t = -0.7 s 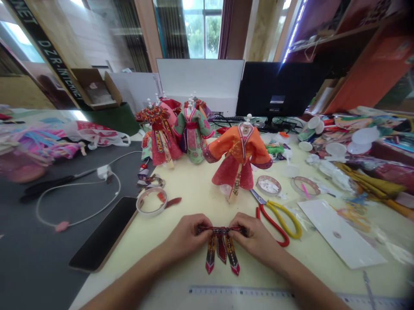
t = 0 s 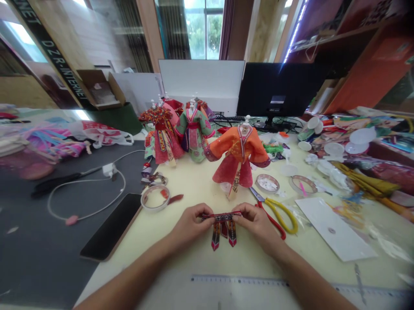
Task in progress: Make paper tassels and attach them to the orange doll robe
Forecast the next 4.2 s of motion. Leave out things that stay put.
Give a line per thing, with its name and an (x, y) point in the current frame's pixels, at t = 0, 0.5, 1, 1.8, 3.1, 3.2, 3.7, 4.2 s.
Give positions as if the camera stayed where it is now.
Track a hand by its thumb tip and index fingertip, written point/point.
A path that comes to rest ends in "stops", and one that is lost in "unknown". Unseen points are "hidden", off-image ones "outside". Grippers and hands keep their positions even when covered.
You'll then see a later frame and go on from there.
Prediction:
patterned belt with tassels: (224, 226) (230, 206) (240, 171) (241, 163) (238, 161) stops
left hand: (215, 218)/(214, 220) (224, 199)/(223, 202) (232, 160)/(231, 161) (233, 152)/(231, 152) (230, 148)/(229, 147) stops
right hand: (232, 215)/(234, 218) (243, 201)/(241, 204) (253, 162)/(252, 164) (253, 155)/(252, 157) (250, 149)/(250, 154) (249, 149)/(249, 154) stops

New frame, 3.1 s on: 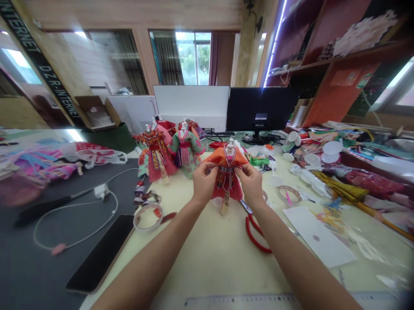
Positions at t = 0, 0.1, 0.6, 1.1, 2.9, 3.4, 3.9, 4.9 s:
patterned belt with tassels: (226, 177) (226, 177) (225, 177) (224, 178) (224, 188) (224, 190) (226, 190) (213, 215)
orange doll robe on mini mannequin: (227, 171) (227, 170) (226, 169) (226, 171) (229, 182) (229, 183) (231, 184) (217, 194)
left hand: (218, 166)/(217, 165) (218, 166)/(217, 165) (217, 165)/(217, 166) (218, 166)/(218, 165) (229, 169)/(230, 165) (229, 174)/(231, 163) (233, 171)/(232, 169) (202, 194)/(208, 197)
right hand: (235, 167)/(236, 171) (235, 167)/(236, 170) (235, 166)/(235, 168) (235, 166)/(234, 168) (231, 172)/(231, 164) unknown

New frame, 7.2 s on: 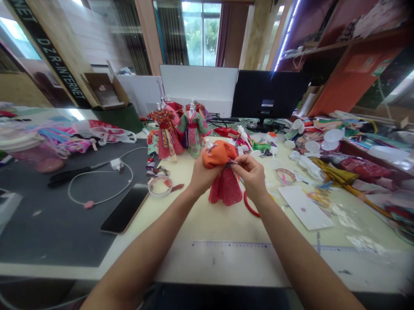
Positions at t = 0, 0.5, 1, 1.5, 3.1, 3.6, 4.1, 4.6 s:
patterned belt with tassels: (230, 164) (231, 162) hidden hidden hidden hidden (218, 159) (220, 161)
orange doll robe on mini mannequin: (223, 170) (223, 169) (225, 168) (226, 166) hidden hidden (214, 164) (215, 165)
white card in clear packet: (304, 208) (304, 208) (304, 208) (304, 208) (304, 208) (314, 218) (315, 216) (312, 215)
right hand: (231, 164)/(234, 163) (238, 161)/(238, 161) (234, 164)/(231, 165) (236, 162)/(232, 161) (278, 192)/(271, 188) (286, 200)/(275, 191) (282, 194)/(277, 193) (276, 194)/(275, 195)

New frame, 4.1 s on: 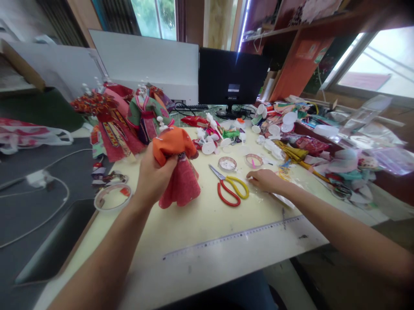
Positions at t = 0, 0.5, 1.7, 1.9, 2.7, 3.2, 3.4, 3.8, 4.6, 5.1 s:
orange doll robe on mini mannequin: (177, 163) (178, 164) (184, 166) stops
left hand: (178, 155)/(174, 144) (177, 154)/(174, 144) (183, 159)/(183, 154) (183, 160)/(183, 155) (180, 159)/(182, 153) (181, 160)/(182, 156) (182, 160)/(182, 158) (182, 160)/(182, 155) (181, 159)/(181, 157) (183, 161)/(184, 155)
right hand: (254, 181)/(249, 180) (248, 181)/(248, 183) (191, 161)/(193, 166) (191, 161)/(192, 165) (194, 161)/(194, 165) (190, 162)/(191, 166) (194, 164)/(193, 167) (196, 165)/(192, 164) (195, 164)/(192, 163) (193, 161)/(194, 167)

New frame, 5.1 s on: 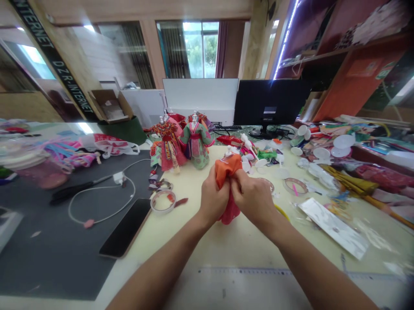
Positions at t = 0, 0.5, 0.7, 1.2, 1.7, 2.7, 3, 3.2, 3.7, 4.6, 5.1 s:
patterned belt with tassels: hidden hidden hidden hidden hidden hidden hidden (229, 189) (238, 198) stops
orange doll robe on mini mannequin: (228, 183) (229, 183) (229, 183) (230, 183) (229, 183) (231, 183) (234, 186) (239, 189) (242, 192) stops
left hand: (227, 178)/(228, 173) (226, 178)/(227, 174) (228, 179)/(228, 174) (229, 179)/(229, 176) (226, 178)/(227, 176) (231, 178)/(219, 170) (240, 184)/(225, 172) (231, 190)/(221, 173) (240, 180)/(238, 156) (244, 177)/(238, 149) (239, 174)/(240, 154)
right hand: (235, 179)/(235, 184) (237, 182)/(234, 183) (236, 180)/(237, 185) (237, 180)/(236, 185) (239, 184)/(232, 182) (250, 169)/(246, 162) (235, 153)/(239, 156) (243, 155)/(242, 160) (245, 162)/(237, 161) (244, 161)/(235, 156) (242, 161)/(236, 157)

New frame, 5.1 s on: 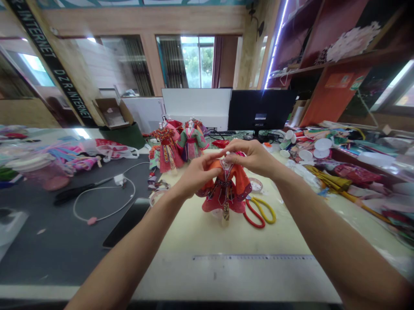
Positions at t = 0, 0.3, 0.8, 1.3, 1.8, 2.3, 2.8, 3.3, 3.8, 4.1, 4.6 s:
left hand: (224, 169)/(226, 154) (226, 166)/(229, 161) (225, 165)/(226, 159) (227, 166)/(228, 161) (224, 168)/(226, 162) (224, 169)/(227, 161) (226, 168)/(225, 160) (223, 183)/(220, 165) (197, 183)/(202, 191) (199, 182)/(199, 181) (192, 181)/(189, 177)
right hand: (226, 158)/(222, 156) (248, 155)/(242, 153) (274, 207)/(271, 209) (241, 176)/(235, 172) (231, 173)/(228, 174) (234, 172)/(234, 172) (242, 171)/(241, 168) (232, 185)/(235, 164) (254, 187)/(248, 193) (255, 182)/(251, 179) (261, 186)/(254, 182)

